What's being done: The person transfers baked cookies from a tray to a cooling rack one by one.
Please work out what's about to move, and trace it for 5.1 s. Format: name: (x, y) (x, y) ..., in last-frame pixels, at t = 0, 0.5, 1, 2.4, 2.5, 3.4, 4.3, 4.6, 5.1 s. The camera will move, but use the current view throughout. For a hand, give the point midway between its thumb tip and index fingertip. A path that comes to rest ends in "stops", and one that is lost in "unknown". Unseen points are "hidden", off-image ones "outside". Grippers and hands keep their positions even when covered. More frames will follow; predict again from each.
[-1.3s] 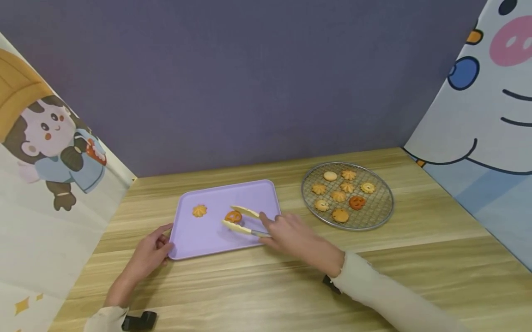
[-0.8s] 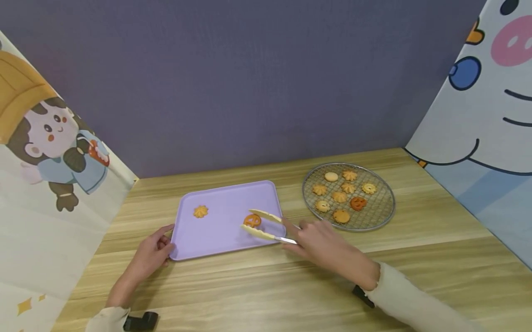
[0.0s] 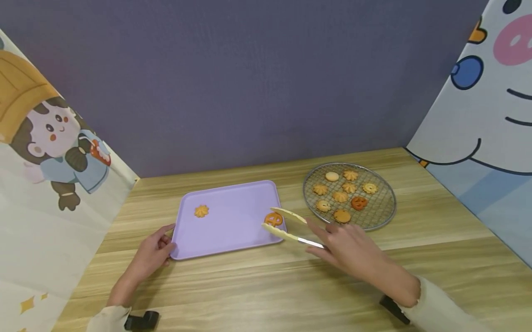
metal tongs with cream tips: (304, 232) (330, 230) (356, 228) (391, 231) (391, 231) (376, 229) (338, 231) (320, 230) (283, 226)
brown pretzel-shaped cookie: (274, 219) (298, 213) (326, 211) (364, 214) stops
right hand: (309, 237) (335, 234) (361, 233) (401, 238) (401, 238) (384, 232) (346, 234) (326, 231) (288, 225)

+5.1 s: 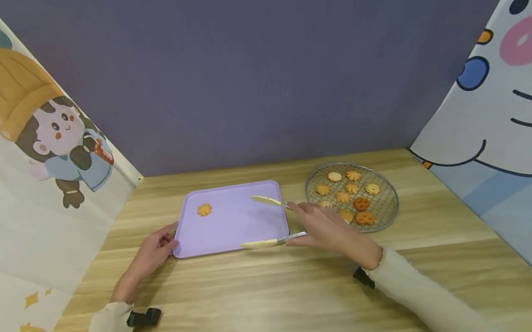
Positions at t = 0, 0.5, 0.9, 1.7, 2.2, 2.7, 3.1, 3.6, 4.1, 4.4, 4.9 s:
metal tongs with cream tips: (284, 226) (258, 222) (240, 216) (227, 208) (226, 208) (229, 206) (231, 206) (233, 208) (240, 208) (245, 209) (263, 210)
golden flower-shaped cookie: (205, 210) (205, 210) (205, 210) (207, 204) (208, 205) (209, 202) (210, 202) (211, 203) (217, 203) (220, 205) (235, 205)
right hand: (290, 225) (262, 222) (244, 219) (229, 213) (229, 212) (232, 210) (233, 210) (236, 212) (243, 212) (249, 212) (267, 214)

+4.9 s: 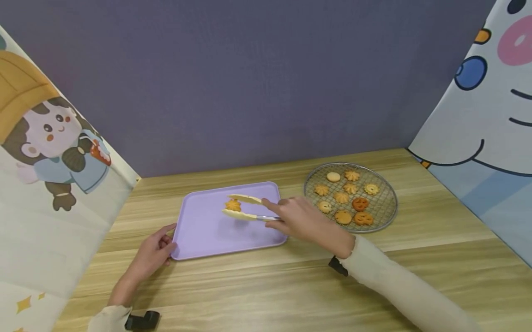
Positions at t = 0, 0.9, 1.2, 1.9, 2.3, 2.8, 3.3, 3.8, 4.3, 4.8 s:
metal tongs with cream tips: (261, 211) (312, 220) (335, 218) (376, 206) (391, 208) (408, 211) (407, 216) (406, 214) (376, 218) (340, 249)
golden flower-shaped cookie: (234, 206) (278, 209) (302, 204) (343, 187) (357, 188) (380, 194) (379, 200) stops
right hand: (265, 214) (317, 225) (341, 224) (385, 212) (399, 213) (417, 217) (416, 222) (416, 219) (385, 222) (351, 248)

